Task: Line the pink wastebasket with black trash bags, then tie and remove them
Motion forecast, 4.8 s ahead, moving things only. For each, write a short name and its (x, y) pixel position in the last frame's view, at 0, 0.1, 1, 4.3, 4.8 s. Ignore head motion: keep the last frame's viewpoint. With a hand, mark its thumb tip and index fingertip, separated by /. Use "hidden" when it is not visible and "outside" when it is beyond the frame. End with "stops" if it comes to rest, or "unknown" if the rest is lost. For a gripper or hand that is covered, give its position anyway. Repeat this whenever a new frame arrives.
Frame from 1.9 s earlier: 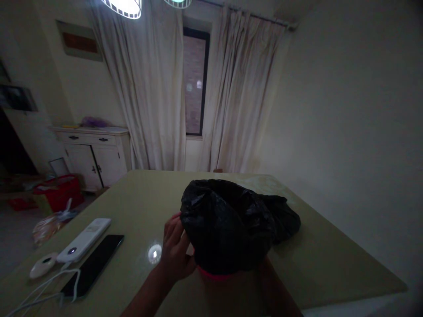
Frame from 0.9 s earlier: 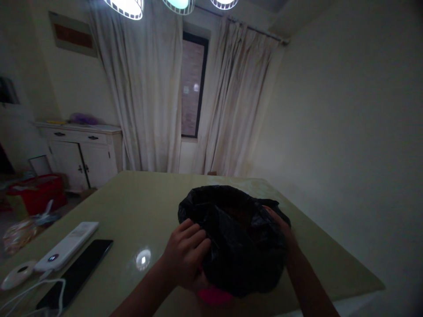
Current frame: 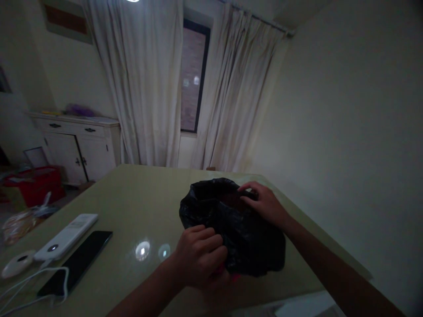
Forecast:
black trash bag: (233, 227) (228, 223) (240, 206) (136, 202) (136, 202)
black trash bag: (279, 215) (279, 215) (279, 215) hidden (231, 228)
left hand: (228, 261)/(217, 265) (226, 258)/(216, 263) (217, 237)/(213, 246) (202, 235)/(200, 249) (213, 202)/(211, 193)
right hand: (242, 197)/(239, 191) (233, 197)/(231, 193) (366, 140)/(358, 144) unknown

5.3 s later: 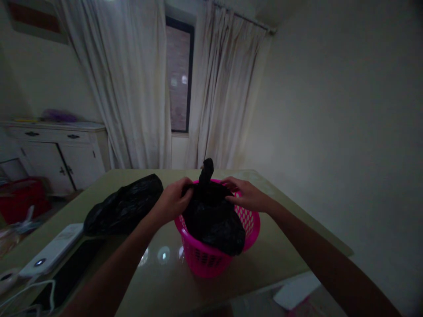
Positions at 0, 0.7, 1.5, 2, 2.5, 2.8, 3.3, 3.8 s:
black trash bag: (213, 216) (214, 220) (210, 214) (214, 204) (205, 240) (212, 237) (215, 235) (209, 232)
left hand: (194, 189)/(195, 191) (207, 190)/(208, 199) (190, 189)/(196, 182) (171, 172)/(170, 178) (144, 223)/(148, 224) (163, 200)/(162, 197) (174, 216)/(172, 221) (162, 223)/(162, 225)
right hand: (224, 198)/(219, 186) (219, 195)/(215, 194) (237, 184)/(232, 184) (251, 183)/(250, 181) (276, 267)/(263, 244) (265, 275)/(256, 227) (266, 233)/(259, 216) (253, 206)/(251, 206)

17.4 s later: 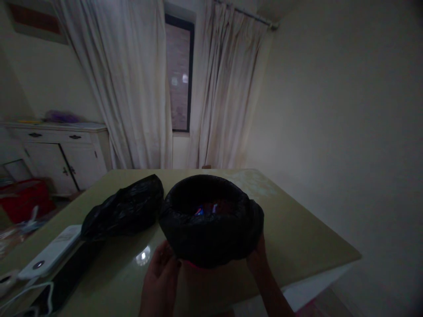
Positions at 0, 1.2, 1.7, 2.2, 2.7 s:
black trash bag: (211, 225) (218, 198) (221, 202) (220, 205) (214, 201)
right hand: (242, 234)/(253, 210) (264, 161)/(268, 160) (284, 192)/(276, 182) (279, 200)/(274, 189) (278, 200)/(269, 191)

